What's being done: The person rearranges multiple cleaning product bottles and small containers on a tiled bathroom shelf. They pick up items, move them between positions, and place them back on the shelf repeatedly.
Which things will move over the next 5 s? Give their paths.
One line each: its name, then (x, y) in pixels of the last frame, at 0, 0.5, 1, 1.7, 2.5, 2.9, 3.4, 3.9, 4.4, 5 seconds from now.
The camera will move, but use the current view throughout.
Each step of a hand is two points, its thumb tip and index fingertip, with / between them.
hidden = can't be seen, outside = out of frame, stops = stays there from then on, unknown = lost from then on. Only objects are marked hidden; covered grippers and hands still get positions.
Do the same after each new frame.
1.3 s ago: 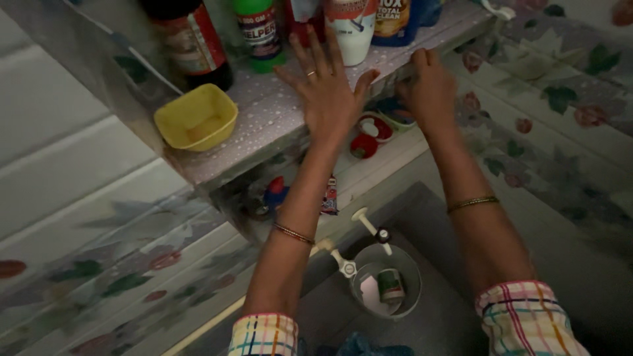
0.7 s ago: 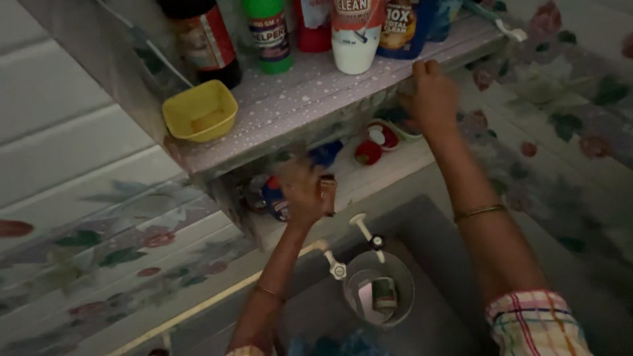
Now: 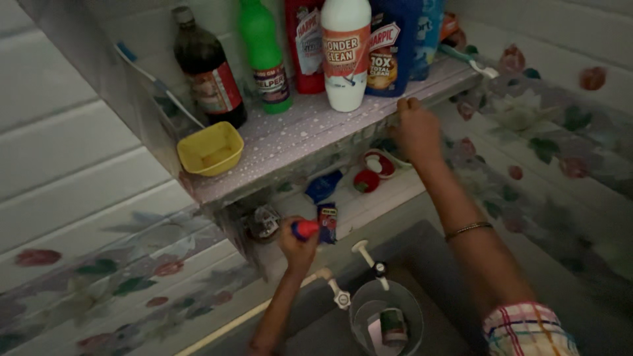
small blue Harpic bottle with red cap: (303, 232) (305, 96) (301, 72) (299, 68) (301, 58) (302, 54) (308, 58) (304, 54) (305, 67) (305, 67)
left hand: (317, 226)/(302, 219) (306, 64)/(276, 58) (313, 75)/(288, 66) (286, 71)/(266, 57) (346, 85)/(278, 47) (341, 84)/(278, 48) (344, 93)/(284, 52) (341, 87)/(281, 50) (321, 73)/(288, 49) (339, 132)/(326, 111)
right hand: (391, 132)/(402, 110) (391, 131)/(403, 110) (391, 131)/(403, 111) (391, 133)/(405, 110) (343, 98)/(385, 58) (343, 95)/(372, 68) (343, 93)/(368, 66) (357, 115)/(381, 87) (361, 151)/(370, 114) (373, 153)/(368, 115)

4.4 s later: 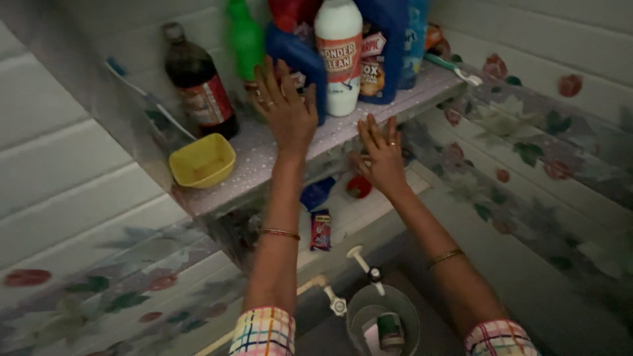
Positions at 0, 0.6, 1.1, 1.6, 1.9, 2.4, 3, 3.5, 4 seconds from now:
small blue Ujala bottle with white cap: (316, 194) (316, 194) (316, 194) (316, 190) (321, 197) (327, 191) (284, 111) (260, 97) (257, 96)
left hand: (311, 83)/(279, 61) (330, 140)/(317, 119) (313, 219)/(307, 196) (317, 192)/(306, 176) (329, 201)/(320, 186) (339, 214)/(319, 187) (317, 134)/(271, 113) (299, 116)/(239, 106) (293, 113)/(233, 104)
right hand: (352, 156)/(359, 121) (363, 158)/(357, 122) (355, 150)/(358, 126) (362, 148)/(372, 125) (363, 152)/(372, 127) (358, 150)/(371, 125) (356, 152)/(367, 125) (355, 153)/(369, 126) (357, 158)/(371, 123)

